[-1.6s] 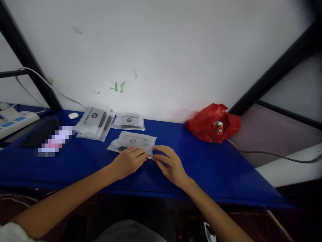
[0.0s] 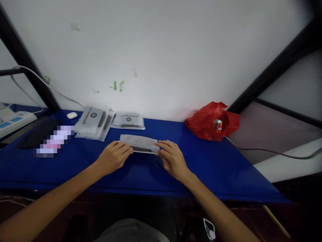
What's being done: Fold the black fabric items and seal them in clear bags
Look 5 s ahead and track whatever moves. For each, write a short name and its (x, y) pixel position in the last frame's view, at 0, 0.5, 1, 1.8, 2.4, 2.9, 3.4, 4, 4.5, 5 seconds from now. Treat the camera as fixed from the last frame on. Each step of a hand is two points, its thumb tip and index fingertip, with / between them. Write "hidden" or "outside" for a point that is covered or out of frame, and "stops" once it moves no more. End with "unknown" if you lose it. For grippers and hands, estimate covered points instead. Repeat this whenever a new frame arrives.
frosted clear zip bag with logo: (137, 145) (138, 146) (140, 151) (147, 160) (121, 148) (104, 147) (106, 154) stops
black fabric item: (138, 147) (139, 149) (142, 153) (152, 156) (160, 147) (156, 148) (153, 149) (153, 149) (153, 147) (147, 144)
left hand: (131, 151)/(131, 152) (127, 162)/(124, 164) (139, 148)/(138, 142) (127, 139)/(127, 142) (101, 126)/(103, 129) (125, 156)/(126, 151) (137, 148)/(136, 138) (139, 146)/(139, 137) (169, 162)/(166, 153) (152, 154)/(155, 151)
right hand: (159, 153)/(155, 156) (162, 143)/(161, 142) (156, 152)/(153, 149) (150, 151)/(146, 146) (166, 145)/(166, 145) (162, 145)/(162, 144) (171, 147)/(172, 140) stops

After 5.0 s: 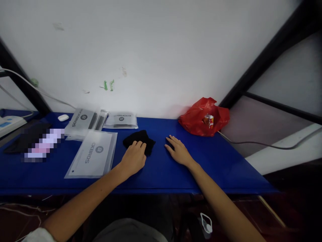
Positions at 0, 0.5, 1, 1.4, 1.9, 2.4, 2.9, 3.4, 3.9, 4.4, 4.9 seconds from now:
black fabric item: (139, 143) (149, 151) (132, 153) (133, 153) (142, 151) (142, 150) (145, 145) (144, 158) (145, 146) (144, 156) (145, 151)
left hand: (144, 152)/(147, 149) (137, 141)/(137, 141) (123, 155)/(120, 149) (107, 143)/(106, 138) (111, 148)/(108, 145) (119, 143)/(120, 142) (116, 140)/(118, 140) (125, 163)/(128, 158) (123, 148)/(124, 147) (121, 152)/(125, 153) (130, 145)/(127, 136)
right hand: (165, 145)/(165, 138) (165, 146)/(165, 139) (148, 160)/(147, 153) (161, 157)/(158, 155) (173, 151)/(170, 150) (159, 143)/(160, 142) (170, 145)/(170, 146) (154, 166)/(155, 158) (155, 158)/(157, 154) (164, 158)/(167, 162) (158, 146)/(160, 137)

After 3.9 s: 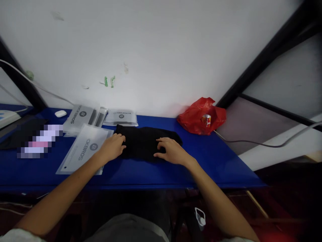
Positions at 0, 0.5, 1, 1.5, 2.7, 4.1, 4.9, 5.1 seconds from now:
black fabric item: (145, 143) (145, 153) (144, 148) (144, 148) (144, 148) (144, 148) (144, 143) (144, 143)
left hand: (124, 145)/(125, 145) (124, 148)/(127, 150) (130, 143)/(127, 133) (131, 143)/(128, 134) (130, 144)/(128, 135) (116, 168)/(119, 170) (122, 141)/(123, 139) (121, 140)/(122, 139)
right hand: (155, 155)/(158, 151) (166, 154)/(169, 158) (157, 144)/(159, 135) (156, 148)/(159, 136) (153, 165)/(150, 144) (165, 165)/(161, 165) (162, 146)/(166, 150) (161, 145)/(165, 148)

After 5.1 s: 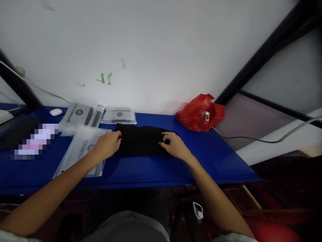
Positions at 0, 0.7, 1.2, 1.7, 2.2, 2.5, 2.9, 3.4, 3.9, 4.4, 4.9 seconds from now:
black fabric item: (143, 141) (144, 139) (141, 142) (142, 142) (142, 143) (142, 148) (132, 142) (143, 143) (134, 140) stops
left hand: (120, 138)/(120, 137) (114, 152)/(120, 151) (114, 147)/(116, 150) (123, 140)/(123, 132) (126, 144)/(118, 142) (125, 152)/(118, 153) (108, 127)/(105, 125) (134, 139)/(134, 132) (120, 136)/(122, 131) (127, 137)/(122, 140) (118, 133)/(117, 130)
right hand: (160, 143)/(164, 146) (163, 154)/(158, 148) (164, 148)/(159, 149) (144, 146)/(143, 135) (163, 140)/(162, 132) (166, 138)/(164, 131) (158, 137)/(157, 131) (158, 138)/(157, 133) (133, 147)/(129, 139) (138, 146)/(134, 140) (148, 143)/(145, 136)

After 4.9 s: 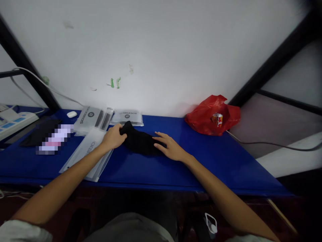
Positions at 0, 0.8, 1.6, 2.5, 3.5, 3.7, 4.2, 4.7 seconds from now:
frosted clear zip bag with logo: (89, 152) (89, 152) (89, 152) (92, 153) (123, 145) (123, 145) stops
black fabric item: (141, 141) (143, 139) (138, 141) (141, 140) (172, 150) stops
left hand: (125, 134)/(124, 131) (150, 145)/(151, 142) (126, 147)/(128, 141) (110, 156)/(115, 158) (131, 143)/(135, 147) (129, 142)/(134, 146) (116, 152)/(118, 154) (113, 152)/(120, 147)
right hand: (154, 145)/(151, 139) (155, 149)/(153, 142) (146, 146)/(141, 141) (140, 145)/(139, 136) (141, 154)/(136, 151) (137, 155)/(135, 153) (132, 156)/(135, 156) (131, 161)/(128, 154)

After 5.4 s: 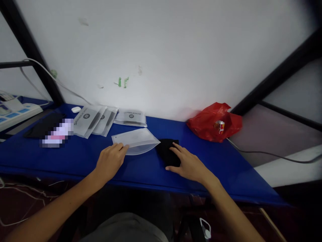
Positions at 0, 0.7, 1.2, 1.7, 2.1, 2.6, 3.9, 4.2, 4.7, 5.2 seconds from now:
frosted clear zip bag with logo: (135, 141) (135, 140) (136, 139) (136, 138) (136, 137) (134, 136) (131, 131) (126, 130) (126, 128) (131, 129)
black fabric item: (169, 153) (167, 148) (164, 145) (163, 147) (156, 157) (147, 151) (139, 142) (133, 139) (132, 136) (133, 134)
left hand: (123, 149)/(129, 147) (123, 148)/(127, 147) (124, 146)/(127, 145) (124, 143)/(125, 145) (122, 142)/(127, 142) (131, 142)/(132, 144) (125, 143)/(130, 141) (126, 143)/(133, 142) (127, 139)/(131, 138) (123, 139)/(125, 139)
right hand: (168, 166)/(169, 148) (170, 158)/(164, 147) (168, 153)/(162, 141) (171, 152)/(160, 146) (169, 160)/(155, 148) (157, 153)/(146, 145) (143, 144)/(134, 135) (136, 142)/(129, 139) (133, 142)/(128, 139) (136, 136)/(130, 131)

